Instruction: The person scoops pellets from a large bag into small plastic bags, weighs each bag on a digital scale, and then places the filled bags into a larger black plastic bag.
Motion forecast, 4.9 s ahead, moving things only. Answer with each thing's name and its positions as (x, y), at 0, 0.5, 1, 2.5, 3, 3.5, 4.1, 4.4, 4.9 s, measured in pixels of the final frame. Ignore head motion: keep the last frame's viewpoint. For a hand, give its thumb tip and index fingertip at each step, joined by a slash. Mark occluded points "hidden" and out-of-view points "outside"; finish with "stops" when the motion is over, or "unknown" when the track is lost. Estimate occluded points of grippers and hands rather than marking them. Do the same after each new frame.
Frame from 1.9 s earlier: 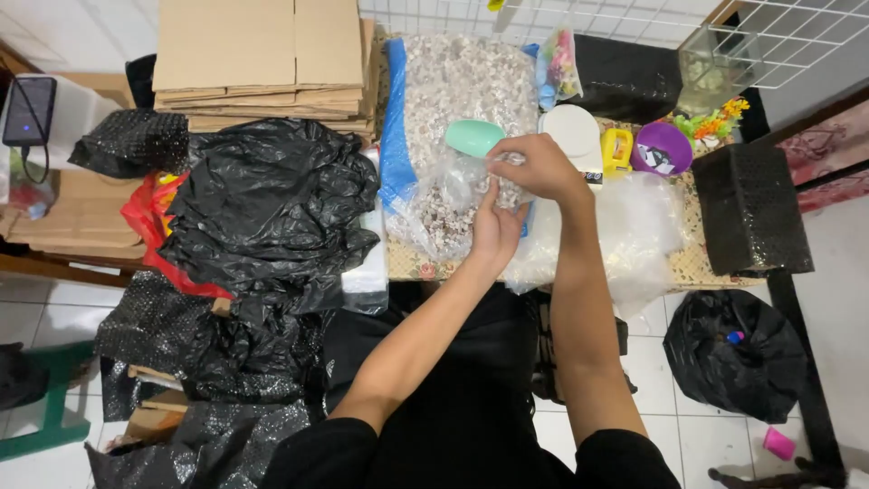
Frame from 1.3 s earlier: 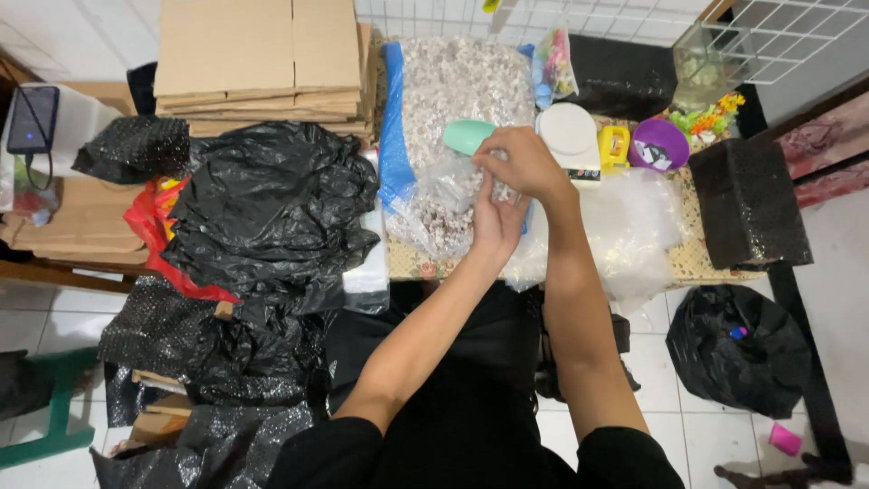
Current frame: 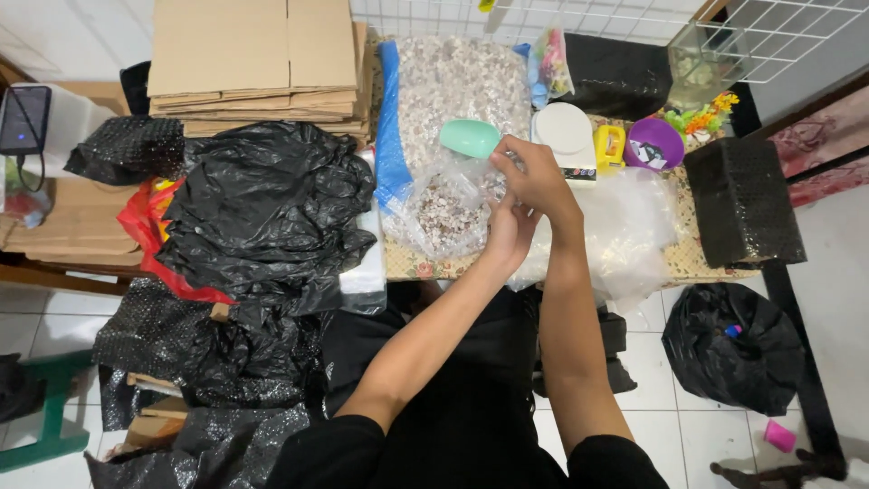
small clear plastic bag of pellets: (511, 187) (510, 186) (502, 185) (506, 146) (522, 153) (534, 160) (654, 136) (615, 104) (612, 110)
left hand: (520, 184)/(492, 190) (514, 184)/(509, 176) (512, 188)/(512, 177) (497, 123)/(503, 117) (470, 132)/(469, 120) (510, 169)/(509, 163) (485, 152)/(491, 149) (484, 154)/(492, 156) (486, 157)/(494, 158)
right hand: (492, 158)/(493, 162) (494, 158)/(491, 161) (487, 153)/(484, 157) (492, 164)/(519, 126) (516, 157)/(517, 157) (522, 166)/(529, 148) (660, 134)/(650, 132) (615, 101)/(611, 108) (632, 137)/(673, 126)

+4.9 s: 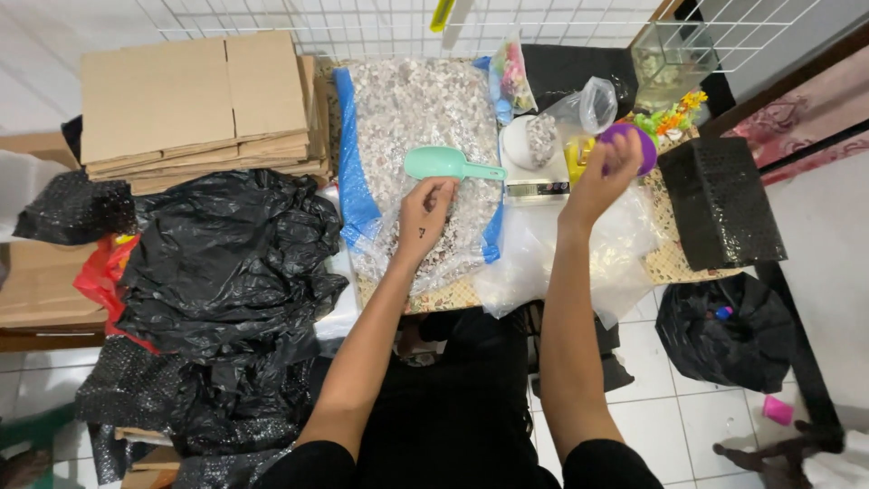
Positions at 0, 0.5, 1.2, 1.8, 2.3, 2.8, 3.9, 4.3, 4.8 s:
mint green plastic scoop: (449, 164) (449, 164) (449, 164) (453, 169) (452, 168) (533, 120) (612, 100) (615, 113) (612, 103)
small clear plastic bag of pellets: (568, 122) (568, 122) (568, 122) (568, 122) (568, 122) (568, 122) (570, 120) (545, 135) (537, 128)
left hand: (449, 181)/(458, 180) (437, 182)/(445, 170) (436, 183)/(448, 176) (419, 180)/(422, 164) (400, 178)/(412, 170) (435, 179)/(448, 170) (567, 118)/(563, 100) (533, 146)/(526, 115) (467, 142)/(467, 109)
right hand: (597, 144)/(638, 130) (454, 181)/(458, 160) (455, 181)/(457, 171) (467, 177)/(475, 156) (479, 168)/(490, 143) (541, 148)/(555, 143) (584, 118)/(583, 113) (579, 118)/(583, 115) (569, 104)/(575, 106)

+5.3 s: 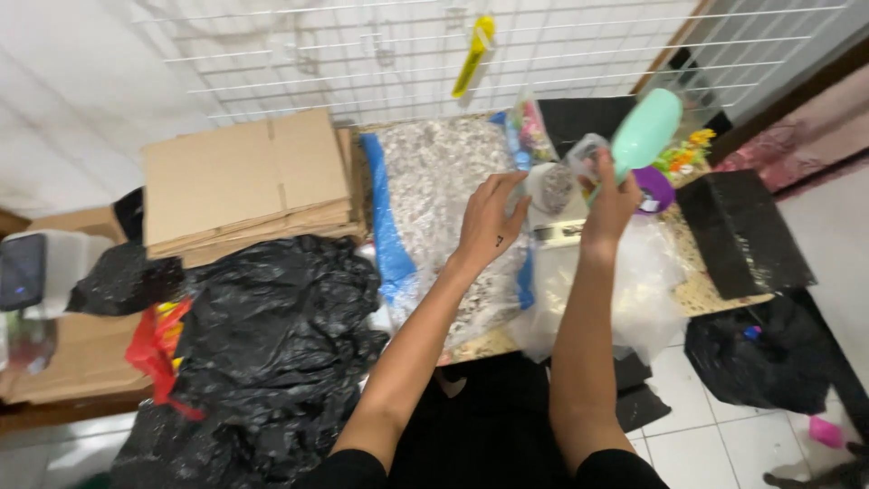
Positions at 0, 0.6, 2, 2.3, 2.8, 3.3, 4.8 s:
mint green plastic scoop: (641, 139) (644, 143) (652, 138) (654, 169) (634, 205) (626, 208) (603, 199)
small clear plastic bag of pellets: (565, 177) (591, 168) (614, 162) (603, 184) (586, 189) (585, 186) (588, 195)
left hand: (527, 196)/(530, 172) (587, 165)/(567, 155) (598, 135)/(612, 127) (599, 171)/(602, 157) (586, 180)/(585, 176) (583, 170)/(580, 170) (563, 201)/(567, 183)
right hand: (603, 153)/(605, 152) (614, 166)/(611, 166) (621, 157)/(617, 158) (629, 191)/(626, 191) (624, 228)/(647, 211) (633, 207)/(643, 202) (615, 201)/(615, 192)

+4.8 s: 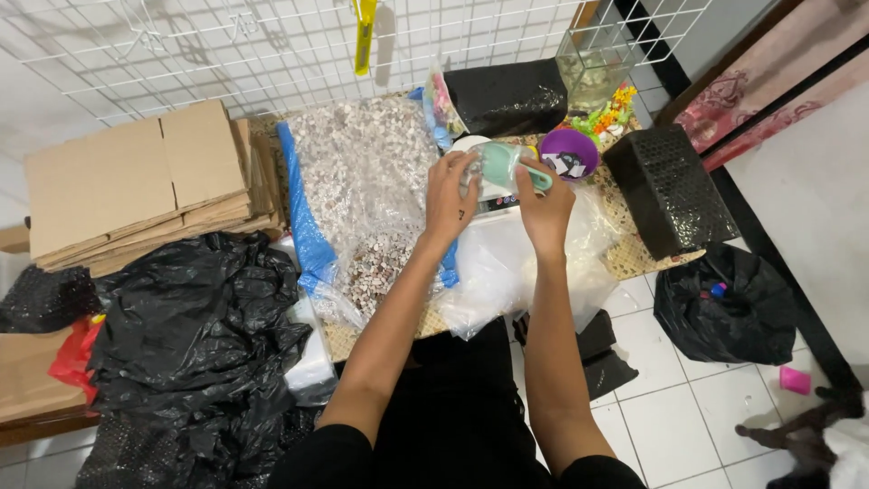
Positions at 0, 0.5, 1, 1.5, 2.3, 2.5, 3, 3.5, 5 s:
mint green plastic scoop: (509, 167) (512, 167) (510, 166) (528, 155) (527, 169) (460, 204) (458, 192) (550, 177) (506, 166)
left hand: (474, 173)/(477, 154) (469, 176)/(471, 154) (466, 178)/(470, 155) (471, 194)/(492, 186) (440, 178)/(463, 155) (367, 177)/(383, 150) (308, 192)/(318, 173) (375, 189)/(389, 172) (466, 169)/(479, 157)
right hand: (520, 168)/(522, 159) (527, 167)/(531, 175) (532, 162)/(528, 182) (561, 152)/(549, 171) (571, 160)/(554, 179) (489, 179)/(483, 197) (481, 179)/(471, 180) (590, 170)/(565, 175) (511, 170)/(519, 159)

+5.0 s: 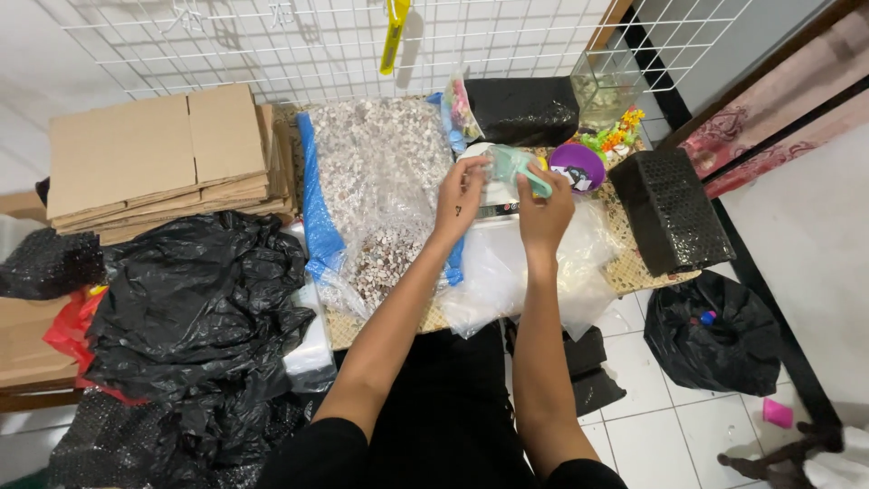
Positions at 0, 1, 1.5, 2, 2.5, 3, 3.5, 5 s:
mint green plastic scoop: (516, 170) (534, 163) (573, 165) (466, 208) (430, 215) (544, 182) (570, 182) (531, 172)
left hand: (478, 169)/(491, 159) (471, 189)/(480, 170) (488, 189)/(500, 156) (368, 174)/(377, 156) (332, 188)/(339, 172) (369, 184)/(380, 171) (433, 190)/(444, 177) (505, 168)/(511, 155)
right hand: (520, 174)/(529, 164) (554, 167)/(560, 164) (602, 169)/(605, 164) (496, 191)/(491, 191) (437, 208)/(436, 204) (590, 183)/(564, 181) (606, 191)/(591, 187) (526, 171)/(536, 169)

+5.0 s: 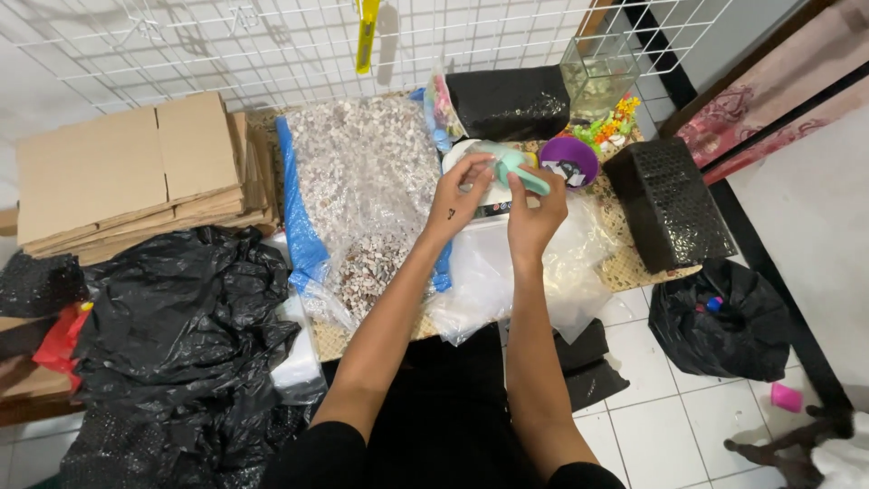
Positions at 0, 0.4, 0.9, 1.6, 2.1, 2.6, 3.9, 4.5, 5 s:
mint green plastic scoop: (517, 171) (514, 170) (507, 174) (521, 169) (570, 178) (461, 211) (520, 186) (510, 174) (523, 176)
left hand: (491, 168)/(497, 154) (460, 181)/(470, 165) (461, 192)/(468, 162) (449, 194)/(471, 179) (404, 178)/(426, 162) (323, 193)/(331, 176) (494, 181)/(488, 171) (459, 181)/(466, 179) (452, 183)/(462, 181)
right hand: (512, 171)/(522, 168) (519, 173)/(525, 171) (512, 174)/(534, 168) (547, 171)/(555, 181) (599, 186)/(602, 187) (483, 203)/(491, 191) (534, 195)/(546, 187) (512, 185)/(517, 177) (554, 181)/(565, 179)

